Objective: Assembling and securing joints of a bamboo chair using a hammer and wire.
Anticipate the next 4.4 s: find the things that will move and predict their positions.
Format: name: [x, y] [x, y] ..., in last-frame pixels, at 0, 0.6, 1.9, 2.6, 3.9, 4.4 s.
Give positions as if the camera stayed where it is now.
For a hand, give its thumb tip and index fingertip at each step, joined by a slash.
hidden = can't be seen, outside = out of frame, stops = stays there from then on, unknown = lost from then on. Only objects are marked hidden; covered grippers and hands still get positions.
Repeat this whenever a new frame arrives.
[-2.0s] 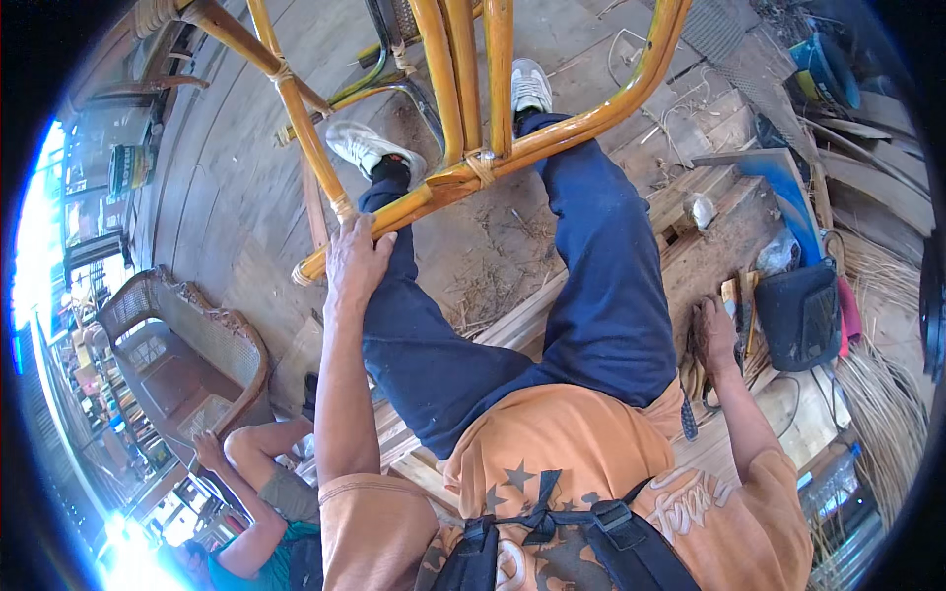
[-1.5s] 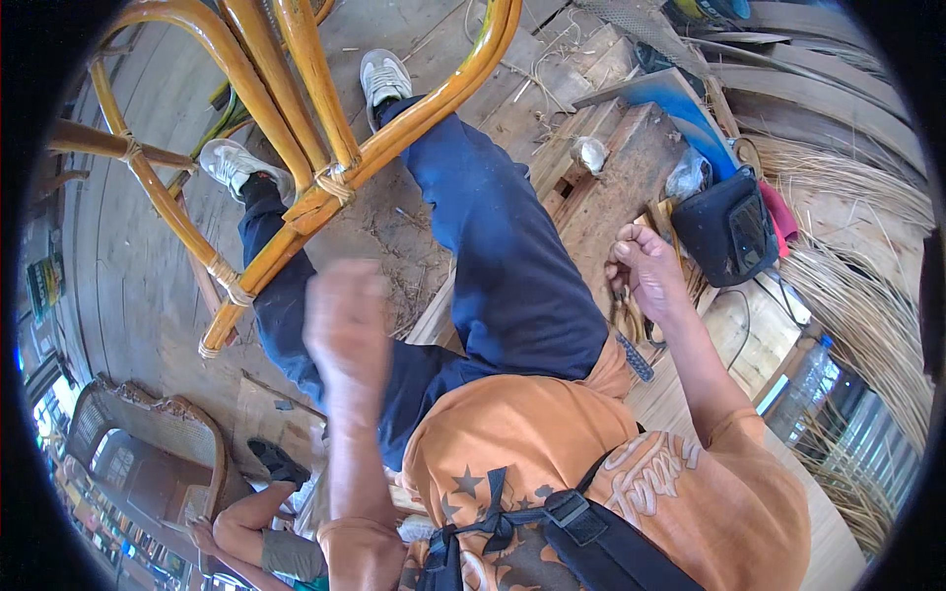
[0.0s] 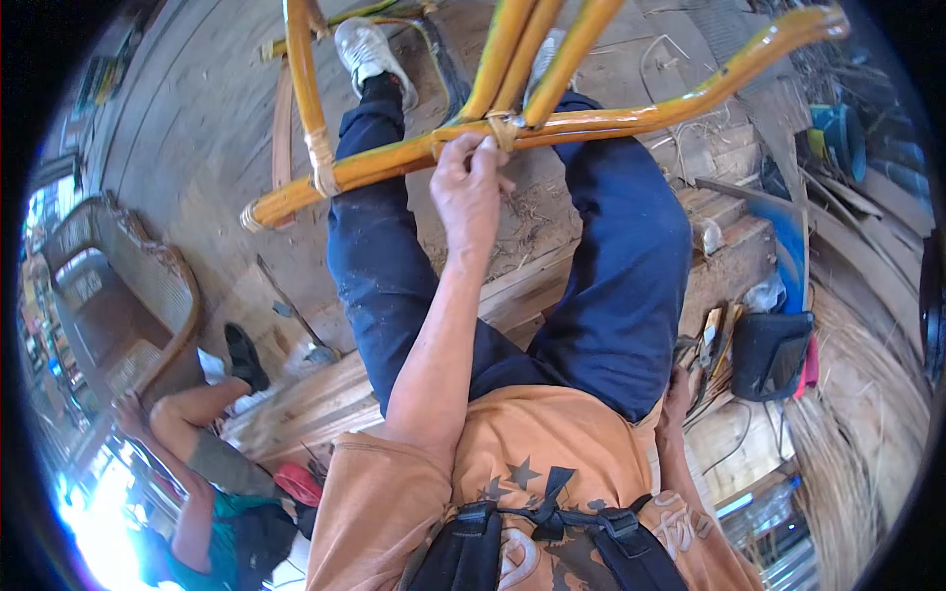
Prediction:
yellow bamboo chair frame: [495, 81] [509, 96] [500, 99] stops
ball-peen hammer: [680, 369] [702, 268] [588, 162] [603, 154] [608, 164] [561, 164]
left hand: [496, 142]/[498, 141] [528, 114]/[531, 113] [539, 118]/[542, 116] [539, 119]/[538, 118] [534, 113]/[540, 113] [543, 118]/[548, 117]
right hand: [673, 375]/[671, 367] [694, 342]/[694, 311] [629, 205]/[644, 181] [635, 199]/[650, 191] [637, 216]/[653, 199] [612, 215]/[635, 197]

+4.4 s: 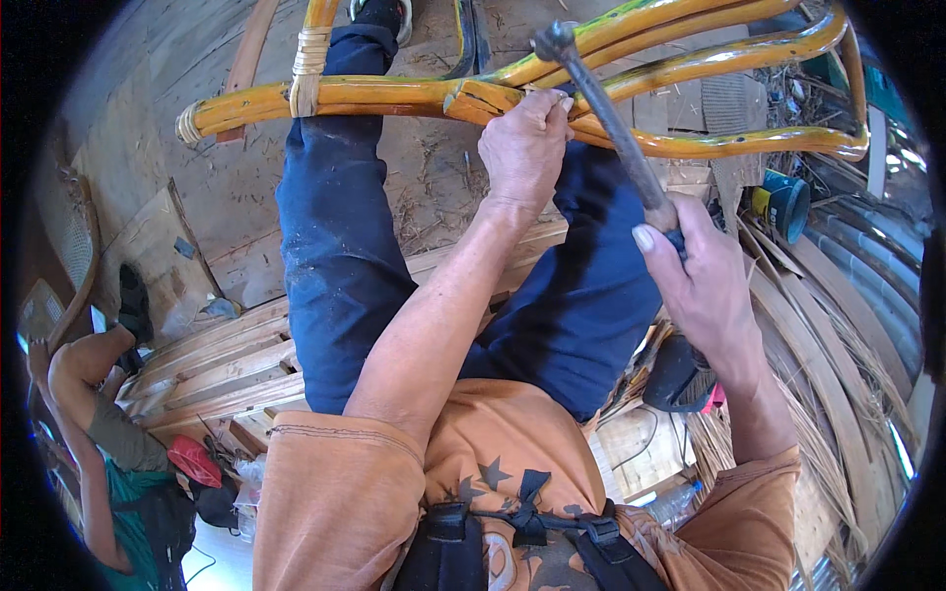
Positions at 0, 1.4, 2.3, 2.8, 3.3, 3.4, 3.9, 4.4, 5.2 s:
ball-peen hammer: [643, 177] [664, 181] [656, 180] [641, 184] [662, 176] [672, 178] [641, 185] stops
left hand: [563, 105]/[564, 104] [564, 126]/[559, 102] [574, 129]/[563, 101] [564, 135]/[553, 105] [497, 115]/[455, 57] stops
right hand: [645, 235]/[663, 222] [658, 231]/[672, 223] [644, 231]/[659, 217] [637, 229]/[650, 222] [646, 237]/[659, 226] [650, 236]/[663, 224] [637, 229]/[651, 224] [630, 224]/[645, 217] [633, 220]/[647, 214]

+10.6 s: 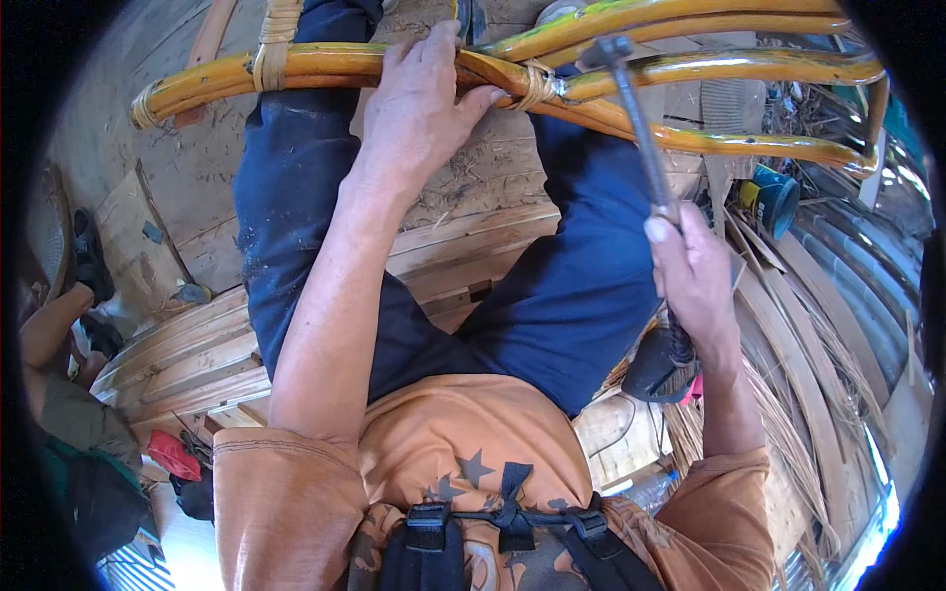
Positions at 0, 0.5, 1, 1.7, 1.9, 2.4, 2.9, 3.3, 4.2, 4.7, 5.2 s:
yellow bamboo chair frame: [528, 56] [530, 57] [524, 54] [528, 57] [525, 56] [527, 56] [541, 42] stops
ball-peen hammer: [658, 185] [714, 186] [660, 168] [657, 164] [652, 167] [697, 198] [671, 242] [662, 240] [579, 362] hidden hidden
left hand: [492, 86]/[457, 29] [588, 163]/[563, 95] [473, 94]/[441, 24] [485, 92]/[451, 34] [484, 94]/[452, 37] [500, 95]/[479, 39] [555, 173]/[532, 93] [584, 161]/[541, 86] [447, 272]/[419, 255] [500, 261]/[475, 240] [359, 360]/[342, 303]
right hand: [650, 228]/[655, 223] [687, 223]/[698, 210] [655, 198]/[670, 197] [650, 193]/[666, 184] [644, 198]/[660, 190] [676, 230]/[685, 230] [646, 262]/[642, 264] [640, 259]/[637, 264] [563, 364]/[569, 357] [554, 328]/[549, 316] [510, 281]/[498, 275]

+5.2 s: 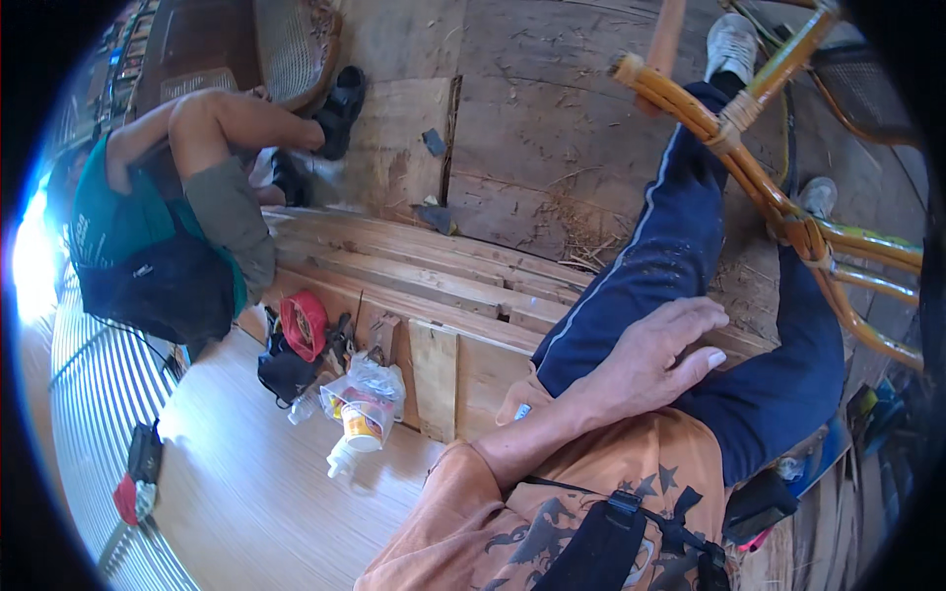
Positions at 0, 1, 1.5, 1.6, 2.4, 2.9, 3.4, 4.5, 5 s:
yellow bamboo chair frame: [820, 222] [884, 161] [881, 151] [882, 148] [853, 90] [860, 84] [874, 136] [838, 57] [832, 78]
ball-peen hammer: hidden [711, 448] [707, 447] [710, 445] [711, 436] [711, 445] [732, 423] [691, 473] [691, 473]
left hand: [716, 361]/[722, 321] [768, 210]/[776, 174] [766, 189]/[772, 142] [763, 174]/[769, 127] [718, 122]/[716, 93] [723, 114]/[718, 94] [750, 153]/[742, 117] [699, 86]/[698, 73] [682, 51]/[661, 33]
right hand: [702, 378]/[692, 368] [732, 453]/[729, 451] [725, 445]/[711, 449] [726, 444]/[711, 446] [726, 426]/[720, 425] [735, 424]/[730, 418] [735, 426]/[733, 421] [805, 522]/[804, 517] [826, 424]/[825, 426]

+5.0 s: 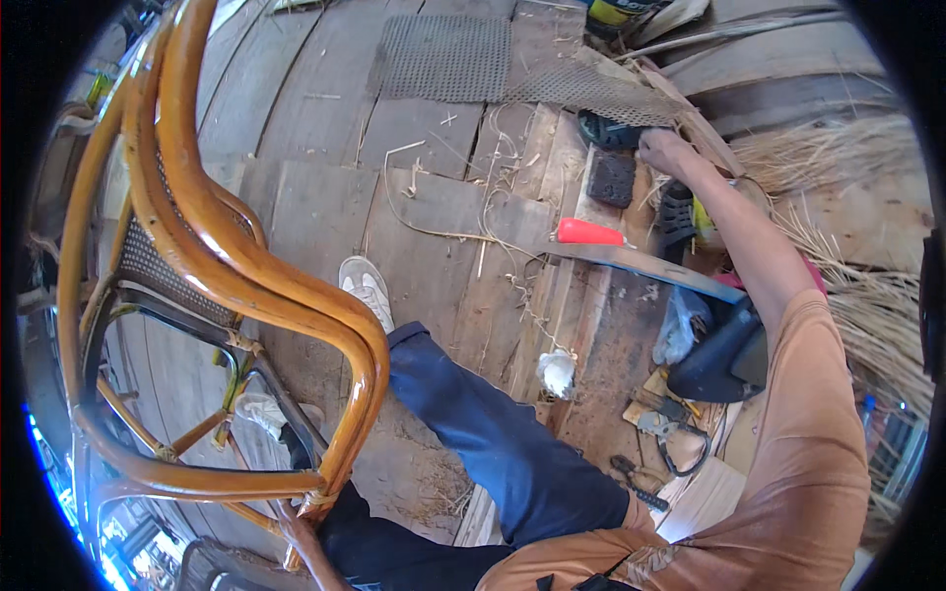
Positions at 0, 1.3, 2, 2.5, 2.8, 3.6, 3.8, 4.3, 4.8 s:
yellow bamboo chair frame: [222, 340] [205, 441] [236, 440] [225, 486] stops
dark rectangular sanding pad: [612, 179] [614, 210] [463, 407] [390, 501] [422, 533] [418, 518] [405, 513] [417, 496] [380, 423]
left hand: [283, 503]/[279, 495] [301, 549]/[298, 545] [300, 495]/[290, 485] [358, 530]/[322, 518] [411, 565]/[395, 524] [427, 528]/[402, 507] [405, 517]/[394, 508] [420, 520]/[388, 514] [443, 480]/[414, 454]
right hand: [638, 156]/[642, 150] [617, 200]/[615, 182] [541, 336]/[545, 270] [420, 510]/[409, 468] [420, 535]/[409, 501] [429, 519]/[415, 512] [408, 506]/[406, 499] [555, 409]/[537, 390] [388, 435]/[364, 410]

